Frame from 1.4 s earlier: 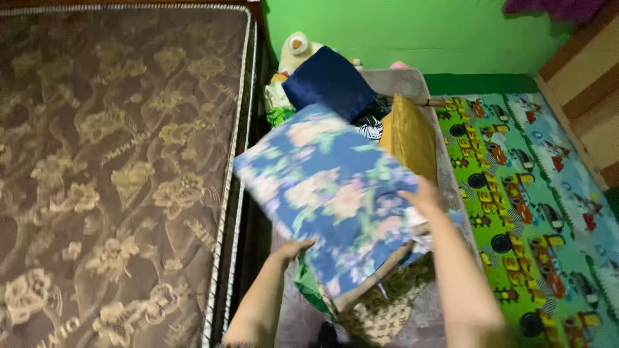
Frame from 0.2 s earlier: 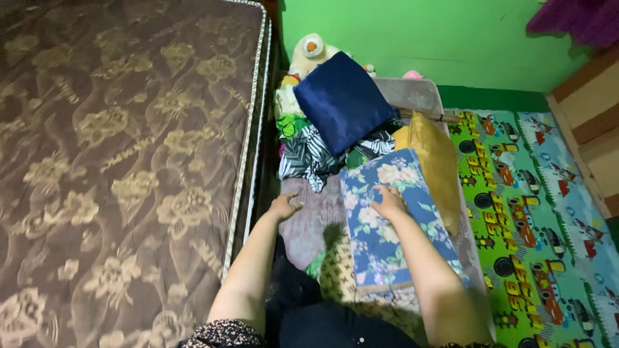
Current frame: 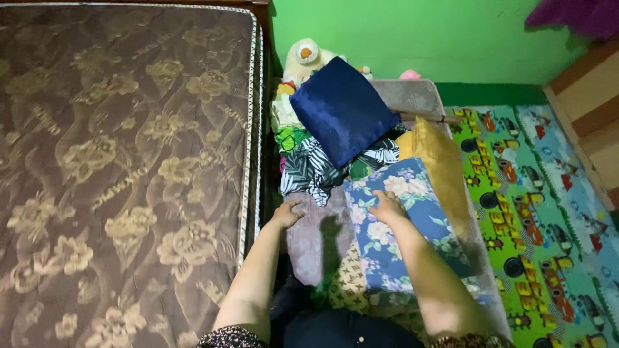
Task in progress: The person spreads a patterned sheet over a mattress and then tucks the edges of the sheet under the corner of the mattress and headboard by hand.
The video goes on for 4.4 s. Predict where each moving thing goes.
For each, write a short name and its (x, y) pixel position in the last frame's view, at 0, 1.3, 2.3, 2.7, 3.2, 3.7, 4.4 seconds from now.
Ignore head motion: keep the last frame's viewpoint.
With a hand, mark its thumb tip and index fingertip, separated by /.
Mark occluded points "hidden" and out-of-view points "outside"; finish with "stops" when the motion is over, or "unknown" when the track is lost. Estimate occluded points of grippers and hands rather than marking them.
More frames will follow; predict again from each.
blue floral pillow: (404, 228) (390, 173) stops
dark leaf-patterned sheet: (314, 169) (310, 152) (316, 127) (359, 50) (376, 15) (351, 31) (362, 21)
left hand: (306, 213)/(299, 202) (301, 171)/(291, 162) (309, 154)/(287, 138) (337, 91)/(323, 71) outside outside outside
right hand: (369, 210)/(375, 192) (320, 176)/(324, 163) (329, 110)/(325, 106) (373, 7)/(367, 3) (377, 111)/(397, 82) (400, 30)/(394, 26) (399, 51)/(397, 19)

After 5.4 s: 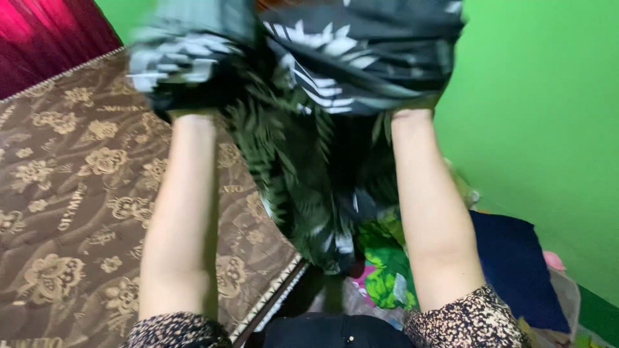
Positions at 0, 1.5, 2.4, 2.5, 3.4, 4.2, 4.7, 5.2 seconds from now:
dark leaf-patterned sheet: (309, 106) (214, 191) (221, 177) (218, 167) (220, 192) (212, 183) (222, 184) (219, 202)
left hand: (211, 114)/(223, 100) (250, 211)/(251, 201) (260, 191)/(242, 170) (262, 180)/(240, 157) (183, 205)/(178, 200) (226, 190)/(202, 170) (198, 152)/(208, 155) (213, 195)/(178, 198)
right hand: (375, 101)/(395, 81) (297, 184)/(297, 181) (265, 156)/(259, 160) (259, 143)/(251, 148) (264, 171)/(280, 161) (242, 170)/(242, 173) (253, 125)/(250, 125) (277, 190)/(289, 169)

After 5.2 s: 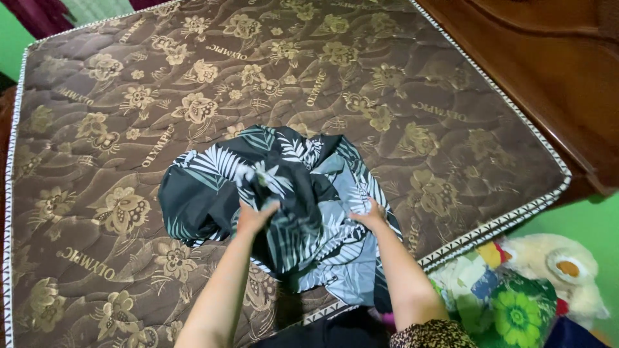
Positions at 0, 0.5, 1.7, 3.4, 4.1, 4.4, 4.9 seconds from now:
dark leaf-patterned sheet: (280, 208) (278, 206) (329, 156) (300, 160) (315, 173) (310, 180) (315, 167)
left hand: (276, 205)/(242, 189) (262, 254)/(254, 252) (268, 172)/(256, 158) (172, 236)/(179, 227) (298, 188)/(290, 151) (254, 136)/(264, 130) (180, 110)/(188, 111)
right hand: (346, 216)/(370, 194) (336, 220)/(346, 211) (355, 160)/(354, 158) (320, 118)/(318, 120) (353, 118)/(353, 111) (388, 124)/(400, 102) (361, 178)/(361, 169)

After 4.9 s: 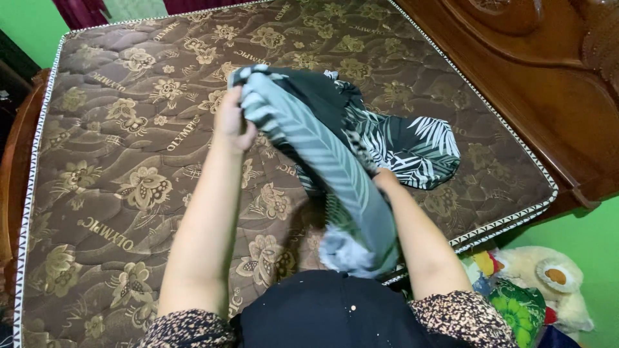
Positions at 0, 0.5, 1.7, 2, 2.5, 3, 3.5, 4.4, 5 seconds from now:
dark leaf-patterned sheet: (339, 155) (362, 153) (375, 153) (363, 165) (357, 168) (357, 167) (360, 174) (366, 176) (369, 178)
left hand: (243, 85)/(249, 87) (245, 143)/(244, 140) (287, 164)/(304, 155) (258, 156)/(276, 145) (245, 165)/(262, 158) (251, 160)/(264, 159) (299, 151)/(299, 143) (357, 180)/(362, 175) (364, 209)/(389, 192)
right hand: (373, 174)/(373, 167) (442, 93)/(436, 86) (353, 187)/(356, 171) (331, 192)/(331, 186) (325, 177)/(323, 161) (353, 175)/(345, 165) (438, 109)/(439, 100) (369, 166)/(367, 165) (382, 172)/(377, 179)

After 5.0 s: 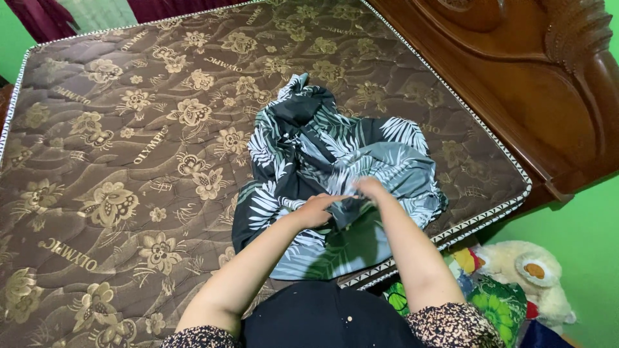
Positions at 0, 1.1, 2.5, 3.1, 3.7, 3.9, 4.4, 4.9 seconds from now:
dark leaf-patterned sheet: (334, 184) (338, 182) (344, 175) stops
left hand: (326, 217)/(351, 198) (357, 151)/(363, 152) (352, 170)/(366, 154) (385, 156)/(389, 158) (354, 182)/(352, 181) (349, 144)/(352, 137) (361, 162)/(380, 146) (333, 146)/(333, 139)
right hand: (349, 176)/(345, 183) (384, 186)/(388, 159) (432, 189)/(426, 183) (410, 187)/(402, 167) (421, 200)/(407, 186) (422, 192)/(416, 175) (402, 187)/(394, 172) (430, 162)/(430, 147)

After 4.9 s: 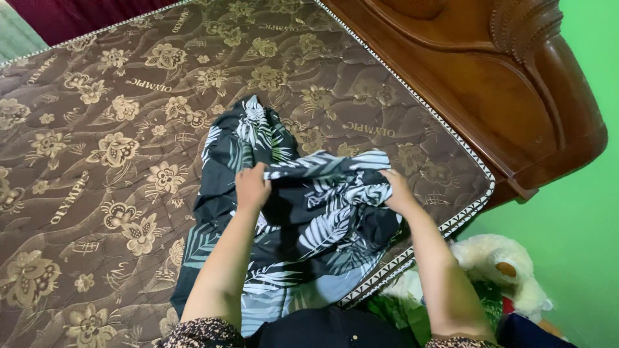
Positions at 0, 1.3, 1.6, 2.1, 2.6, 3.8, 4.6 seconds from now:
dark leaf-patterned sheet: (290, 213) (315, 173) (313, 156) (308, 157) (305, 170) (310, 161) (309, 126)
left hand: (268, 182)/(267, 173) (309, 70)/(295, 51) (308, 102)/(300, 76) (255, 246)/(236, 228) (246, 260)/(226, 260) (261, 192)/(257, 190) (328, 208)/(317, 189)
right hand: (375, 190)/(374, 173) (386, 114)/(392, 97) (392, 116)/(402, 99) (332, 224)/(330, 224) (330, 227)/(326, 223) (300, 251)/(300, 232) (342, 112)/(317, 109)

